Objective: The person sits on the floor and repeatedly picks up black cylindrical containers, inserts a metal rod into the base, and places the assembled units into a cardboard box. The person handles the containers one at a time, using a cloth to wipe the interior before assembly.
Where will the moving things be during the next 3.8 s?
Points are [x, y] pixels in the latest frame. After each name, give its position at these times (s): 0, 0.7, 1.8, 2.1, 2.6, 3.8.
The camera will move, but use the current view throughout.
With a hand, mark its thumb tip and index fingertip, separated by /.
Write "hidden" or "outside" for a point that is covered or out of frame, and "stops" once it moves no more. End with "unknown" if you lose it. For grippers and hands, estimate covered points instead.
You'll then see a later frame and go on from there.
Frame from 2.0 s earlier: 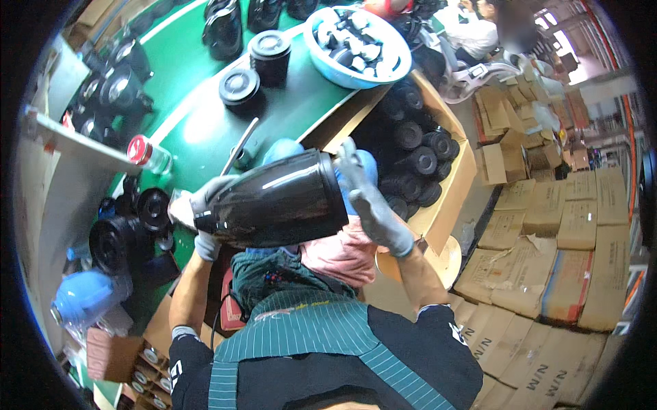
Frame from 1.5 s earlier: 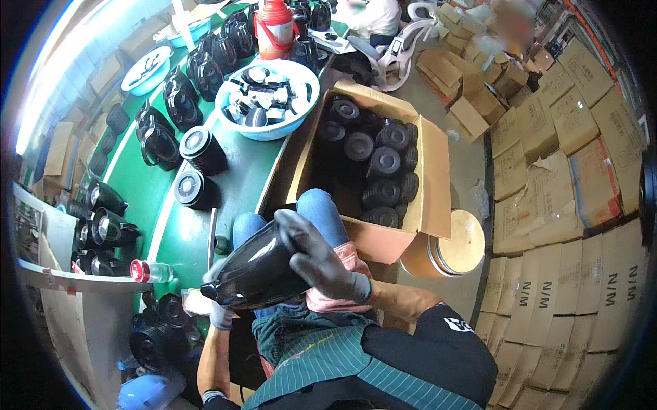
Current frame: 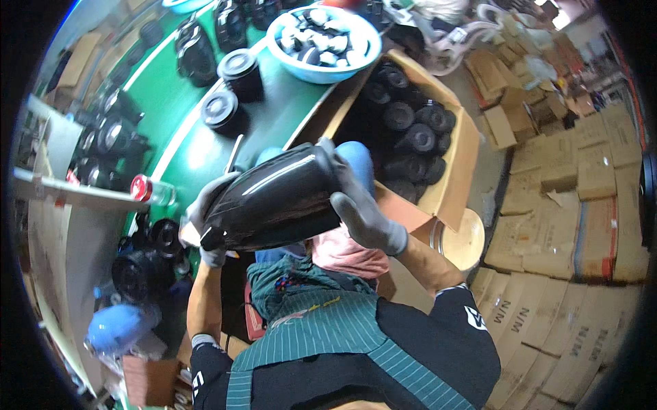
black thermos jug: [272, 200] [327, 205] [314, 206] [305, 201] [292, 232] [325, 234]
metal T-handle wrench: [235, 159] [235, 159] [235, 159] [235, 159] [233, 165] [296, 219]
round black base cap: [328, 176] hidden hidden hidden [294, 216] [321, 223]
left hand: [234, 214]/[229, 178] [298, 228]/[300, 163] [328, 234]/[304, 219] [311, 237]/[296, 221] [238, 178]/[222, 166] [269, 192]/[278, 176]
right hand: [334, 197]/[327, 144] [381, 180]/[346, 180] [321, 243]/[332, 210] [374, 183]/[355, 167] [302, 220]/[297, 182] [330, 209]/[334, 206]

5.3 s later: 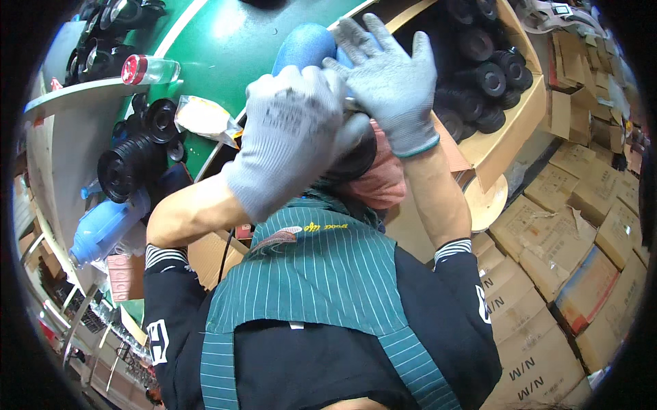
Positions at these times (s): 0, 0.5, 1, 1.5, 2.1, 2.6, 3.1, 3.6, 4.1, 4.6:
metal T-handle wrench: [347, 106] [348, 128] [344, 129] [287, 68] [230, 55] stops
round black base cap: [351, 152] [351, 152] [351, 152] [351, 152] [329, 140] [312, 146] [306, 149] [321, 152] [368, 196] [510, 155]
left hand: [352, 127]/[326, 99] [319, 139]/[311, 121] [330, 165]/[301, 141] [251, 97]/[260, 90] [229, 75]/[218, 68] [256, 103]/[246, 81] [258, 101]/[253, 81] [250, 100]/[250, 83] [246, 94]/[249, 80] [244, 84]/[248, 73]
right hand: [426, 33]/[363, 18] [441, 84]/[416, 56] [396, 54]/[355, 51] [429, 65]/[380, 43] [316, 182]/[344, 103] [318, 168]/[333, 89] [312, 178]/[333, 105] [318, 189]/[323, 110] [340, 222]/[292, 100] [537, 166]/[527, 131]

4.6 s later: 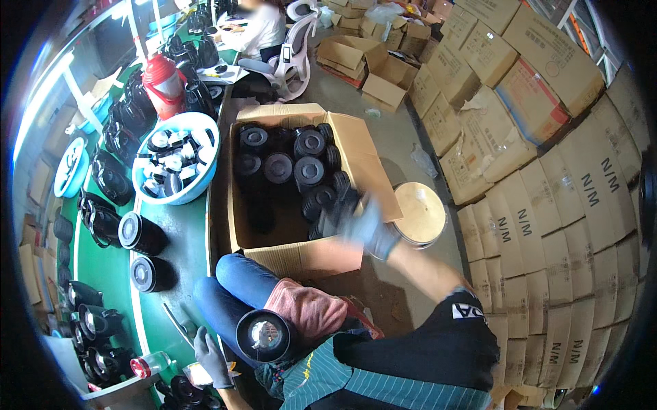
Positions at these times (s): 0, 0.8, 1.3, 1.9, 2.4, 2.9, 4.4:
black thermos jug: [265, 336] [265, 336] [265, 336] [265, 336] [265, 336] [265, 336] [244, 340]
round black base cap: [143, 274] [143, 274] [143, 274] [157, 271] [263, 331] [260, 333] [238, 332]
left hand: [206, 335]/[202, 327] [218, 336]/[215, 330] [217, 331]/[214, 325] [216, 341]/[213, 335] [216, 343]/[214, 334] [224, 352]/[221, 343] [235, 343]/[248, 329]
right hand: [372, 176]/[337, 179] [304, 215]/[298, 230] [181, 269]/[176, 250] [178, 288]/[158, 261] [304, 343]/[261, 328] [283, 346]/[235, 317] [301, 358]/[211, 317]

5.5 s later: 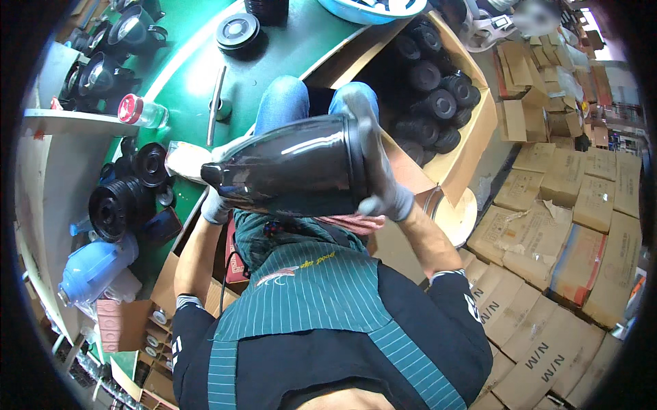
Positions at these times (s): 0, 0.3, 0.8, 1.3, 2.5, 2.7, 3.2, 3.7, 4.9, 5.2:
black thermos jug: [285, 169] [286, 154] [278, 156] [295, 166] [348, 137] [336, 129] [324, 122] [330, 127] [309, 197] [309, 197]
metal T-handle wrench: [218, 107] [218, 107] [218, 107] [218, 107] [218, 107] [218, 107] [218, 107] [218, 107] [268, 103] [309, 150]
round black base cap: [359, 162] [363, 143] [350, 140] [366, 149] hidden hidden hidden hidden [310, 178] [310, 178]
left hand: [243, 171]/[242, 142] [243, 152]/[248, 125] [235, 153]/[239, 135] [260, 162]/[261, 120] [341, 190]/[310, 131] [317, 160]/[286, 125] [256, 112]/[260, 108] [319, 167]/[290, 139] [259, 119]/[260, 95] [301, 167]/[315, 130]
right hand: [362, 184]/[358, 102] [360, 147]/[349, 121] [355, 171]/[352, 91] [372, 125]/[340, 113] [349, 170]/[374, 127] [368, 154]/[379, 129] [375, 146]/[413, 118] [383, 138]/[362, 114] [384, 117]/[345, 105] [371, 104]/[344, 98]

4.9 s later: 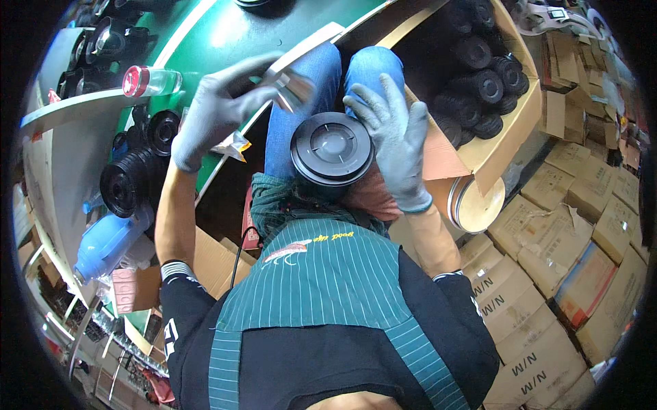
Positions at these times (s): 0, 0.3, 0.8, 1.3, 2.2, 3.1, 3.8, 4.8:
black thermos jug: [331, 169] [331, 169] [331, 169] [331, 169] [331, 169] [331, 169] [331, 169] [249, 39]
metal T-handle wrench: [287, 74] [335, 133] [331, 143] [340, 135] hidden [324, 138] [330, 128] hidden
round black base cap: [332, 147] [332, 147] [332, 147] [332, 147] [332, 147] [332, 147] [332, 147] outside
left hand: [276, 93]/[278, 63] [323, 153]/[343, 111] [295, 82]/[328, 84] [424, 81]/[414, 114] [344, 150]/[315, 155] [326, 161]/[294, 150] [303, 134]/[291, 109] [221, 86]/[176, 53]
right hand: [428, 102]/[381, 78] [413, 82]/[380, 74] [412, 118]/[412, 162] [295, 241]/[312, 224] [346, 35]/[288, 43] [388, 87]/[392, 123] [401, 155]/[391, 121] [343, 6]/[298, 10]

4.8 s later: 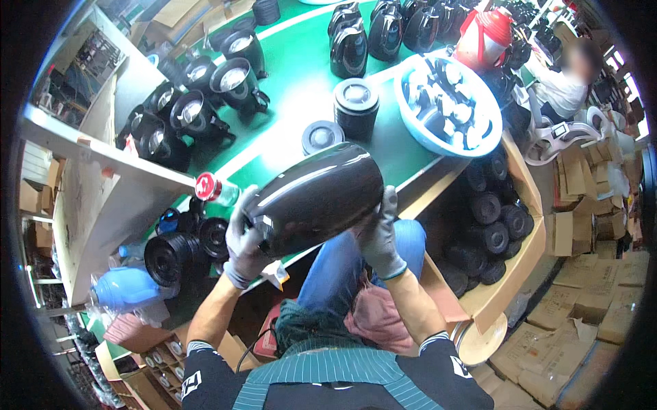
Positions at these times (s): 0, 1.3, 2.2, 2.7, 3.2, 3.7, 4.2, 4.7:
black thermos jug: [313, 198] [322, 69] [322, 69] [322, 69] [322, 69] [322, 69] [322, 69] hidden
black thermos jug: [242, 51] [263, 14] [303, 222] [282, 222] [299, 230] [321, 259] [335, 257] [326, 257]
round black base cap: [322, 137] [322, 137] [322, 137] [328, 138] [317, 212] [365, 274] [385, 280] [387, 261]
left hand: [288, 235]/[260, 195] [239, 40]/[244, 30] [272, 235]/[263, 212] [275, 248]/[281, 236] [284, 248]/[294, 238] [297, 271]/[312, 264] [305, 276]/[321, 270] [275, 250]/[293, 241]
right hand: [389, 193]/[354, 182] [361, 201]/[345, 179] [334, 242]/[341, 212] [313, 161]/[331, 125] [321, 265]/[315, 195] [357, 323]/[361, 267] [375, 332]/[392, 268] [378, 305]/[394, 243]

